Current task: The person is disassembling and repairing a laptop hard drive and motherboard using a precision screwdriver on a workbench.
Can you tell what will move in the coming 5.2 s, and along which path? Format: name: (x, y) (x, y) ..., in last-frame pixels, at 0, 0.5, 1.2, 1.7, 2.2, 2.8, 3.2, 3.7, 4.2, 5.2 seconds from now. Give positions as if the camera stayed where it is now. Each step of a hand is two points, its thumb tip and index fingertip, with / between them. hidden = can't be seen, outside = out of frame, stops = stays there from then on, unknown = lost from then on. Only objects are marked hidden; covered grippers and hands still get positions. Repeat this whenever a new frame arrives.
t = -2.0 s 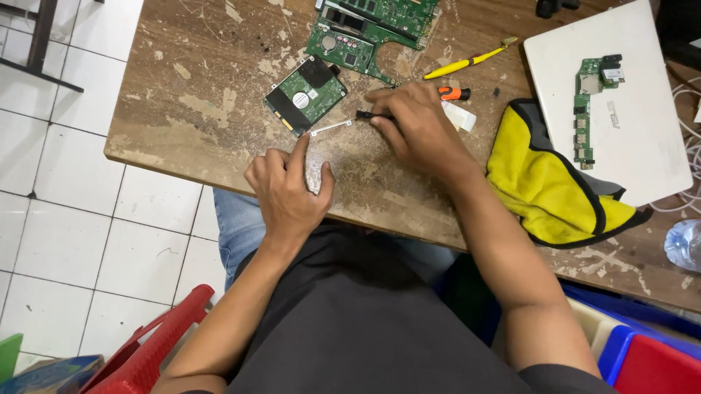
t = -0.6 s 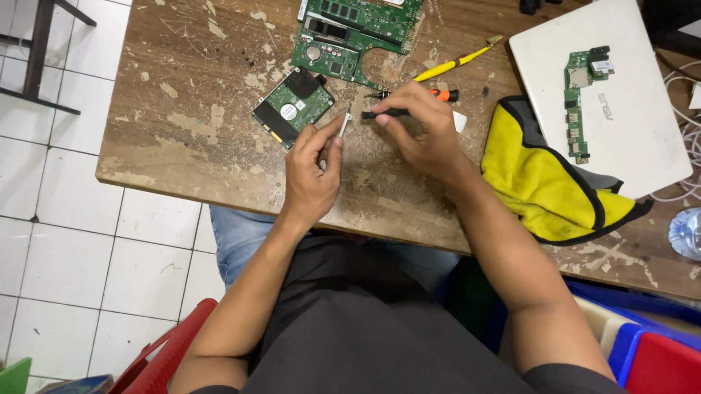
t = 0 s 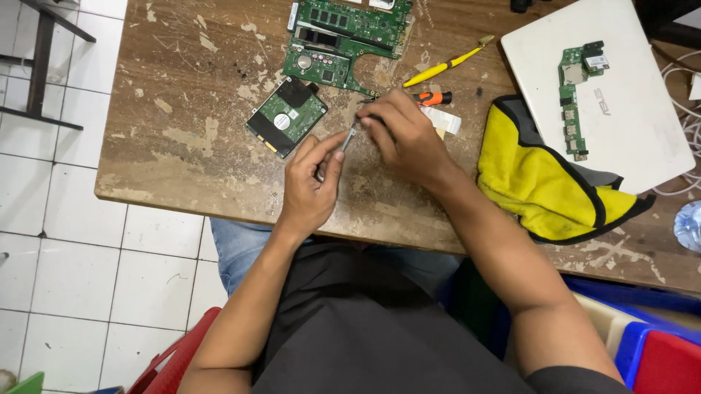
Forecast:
thin silver metal bracket: (347, 139) (344, 135) (341, 135) (340, 134) (337, 129) (325, 134) (309, 142) (312, 143) (314, 144) (337, 140)
small black brush: (372, 118) (383, 111) (369, 111) (360, 118) hidden hidden hidden hidden (342, 144) (358, 120)
left hand: (339, 154)/(346, 134) (335, 152)/(342, 133) (333, 150)/(339, 130) (333, 148)/(338, 127) (330, 146)/(335, 123) (329, 143)/(331, 138) (298, 133)/(298, 141) (297, 135)/(296, 141) (299, 135)/(297, 139) (347, 161)/(335, 134)
right hand: (363, 118)/(359, 114) (376, 111)/(371, 108) (369, 116)/(365, 111) (363, 127)/(357, 121) (342, 151)/(337, 150) (343, 152)/(337, 153) (342, 156)/(336, 154) (348, 144)/(344, 142) stops

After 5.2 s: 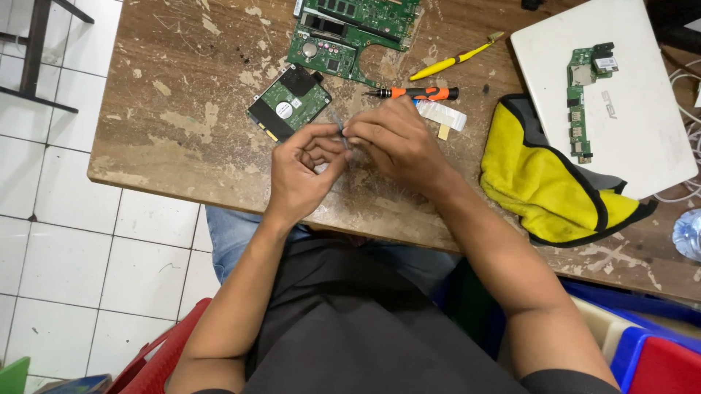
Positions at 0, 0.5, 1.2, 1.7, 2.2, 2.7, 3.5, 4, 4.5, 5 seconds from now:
thin silver metal bracket: (341, 131) (354, 136) (354, 134) (354, 136) (333, 115) (314, 127) (351, 123) (363, 127) (358, 132) (356, 148)
small black brush: (364, 111) (373, 99) (362, 116) (380, 91) hidden hidden (429, 116) hidden hidden hidden
left hand: (350, 153)/(339, 125) (354, 158)/(353, 130) (354, 158)/(355, 133) (351, 158)/(355, 135) (337, 143)/(337, 110) (317, 125)/(313, 117) (355, 137)/(348, 133) (363, 138)/(360, 132) (344, 132)/(341, 127) (318, 131)/(273, 76)
right hand: (349, 138)/(347, 136) (375, 106)/(372, 100) (367, 120)/(361, 117) (389, 98)/(383, 94) (351, 146)/(340, 145) (355, 146)/(344, 143) (406, 104)/(407, 102) (369, 126)/(365, 115) (367, 128)/(366, 116) (364, 130)/(360, 123)

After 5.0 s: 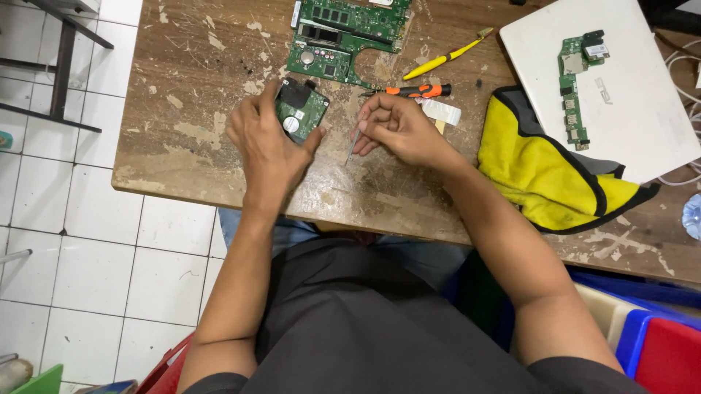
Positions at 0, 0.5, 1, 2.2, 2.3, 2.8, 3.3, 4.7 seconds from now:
laptop hard drive with green circuit board: (300, 111) (311, 127) (326, 134) (328, 138) (328, 138) (331, 140) (328, 138) (327, 148)
left hand: (317, 132)/(273, 83) (307, 120)/(286, 108) (319, 126)/(294, 113) (317, 130)/(308, 109) (317, 129)/(308, 109) (323, 136)/(309, 112) (321, 133)/(312, 108) (357, 162)/(332, 102)
right hand: (359, 128)/(356, 122) (354, 134)/(351, 130) (361, 123)/(358, 117) (357, 126)/(357, 119) (356, 127)/(355, 120) (358, 124)/(357, 117) (358, 137)/(357, 120) (344, 155)/(350, 140)

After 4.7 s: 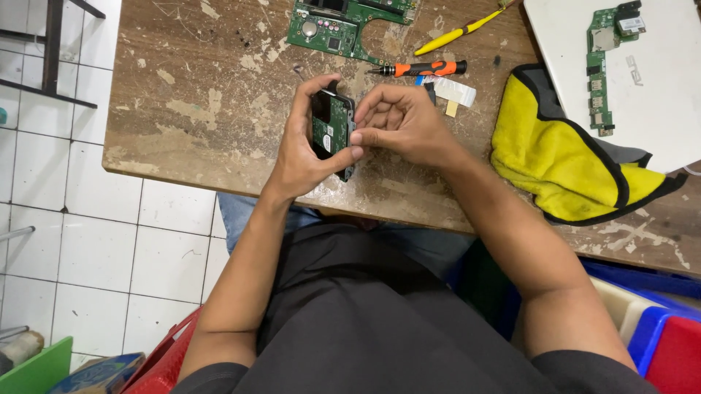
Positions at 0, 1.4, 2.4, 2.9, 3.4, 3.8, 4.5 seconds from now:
laptop hard drive with green circuit board: (331, 131) (327, 125) (331, 135) (355, 142) (355, 142) (354, 140) (342, 139)
thin silver metal bracket: (350, 136) (344, 127) (352, 141) (380, 158) (381, 159) (380, 158) (364, 158)
orange and black precision screwdriver: (422, 69) (415, 70) (405, 73) (401, 80) (400, 83) (398, 84) (394, 86)
left hand: (362, 147)/(336, 80) (355, 132)/(319, 71) (362, 155)/(329, 88) (385, 168)/(356, 86) (384, 169)/(343, 76) (383, 169)/(341, 73) (374, 167)/(329, 66)
right hand: (349, 139)/(356, 122) (423, 75)/(425, 62) (403, 75)/(403, 64) (399, 82)/(401, 72) (394, 87)/(400, 76) (391, 89)/(398, 76) (388, 92)/(396, 78)

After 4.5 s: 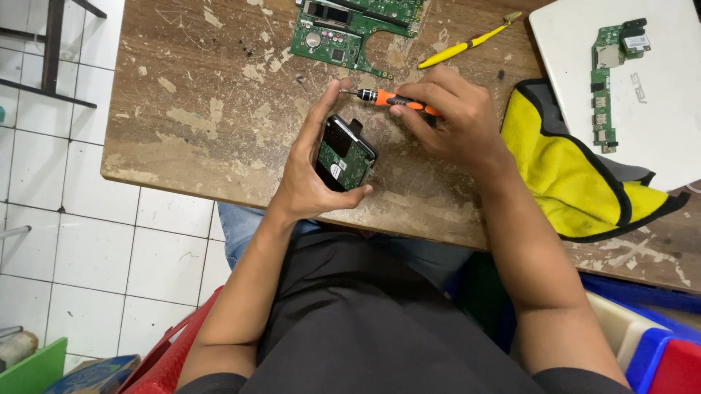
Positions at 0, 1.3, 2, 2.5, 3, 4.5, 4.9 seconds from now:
laptop hard drive with green circuit board: (345, 154) (347, 153) (351, 150) (350, 149) (321, 140) (319, 132) (320, 128)
thin silver metal bracket: (367, 174) (371, 170) (376, 166) (375, 164) (336, 144) (345, 135) (347, 132)
orange and black precision screwdriver: (399, 102) (396, 107) (396, 107) (397, 107) (406, 104) (403, 121) (402, 118)
left hand: (376, 183)/(334, 82) (376, 180)/(335, 81) (381, 177)/(339, 80) (376, 177)/(339, 81) (347, 153)/(309, 72) (355, 144)/(304, 95) (354, 142)/(305, 92)
right hand: (392, 107)/(401, 93) (387, 114)/(394, 98) (387, 111)/(391, 97) (386, 111)/(394, 100) (396, 106)/(404, 97) (399, 120)/(400, 114) (398, 119)/(398, 114)

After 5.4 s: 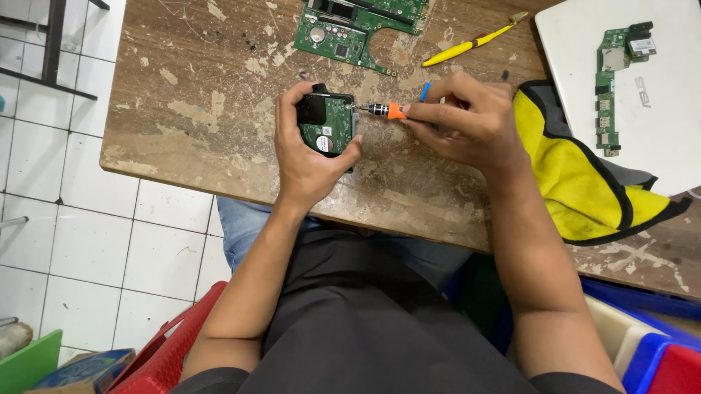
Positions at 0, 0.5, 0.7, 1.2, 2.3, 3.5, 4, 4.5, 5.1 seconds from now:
laptop hard drive with green circuit board: (325, 124) (318, 121) (309, 118) (313, 117) (317, 119) (320, 121) stops
thin silver metal bracket: (354, 128) (345, 125) (337, 122) (338, 124) (341, 122) stops
orange and black precision screwdriver: (409, 113) (401, 111) (393, 113) (394, 114) (395, 115) stops
left hand: (358, 136)/(315, 89) (347, 139)/(306, 84) (336, 136)/(297, 79) (339, 137)/(302, 81) (345, 127)/(304, 82) (342, 134)/(308, 84) (347, 130)/(307, 84) (343, 144)/(308, 83) (346, 133)/(310, 85)
right hand: (402, 114)/(411, 111) (400, 112)/(396, 115) (383, 115)/(382, 107) (379, 119)/(381, 105) (382, 131)/(388, 109) (389, 126)/(394, 113) (385, 127)/(396, 114) (384, 126)/(386, 109) (388, 125)/(387, 110)

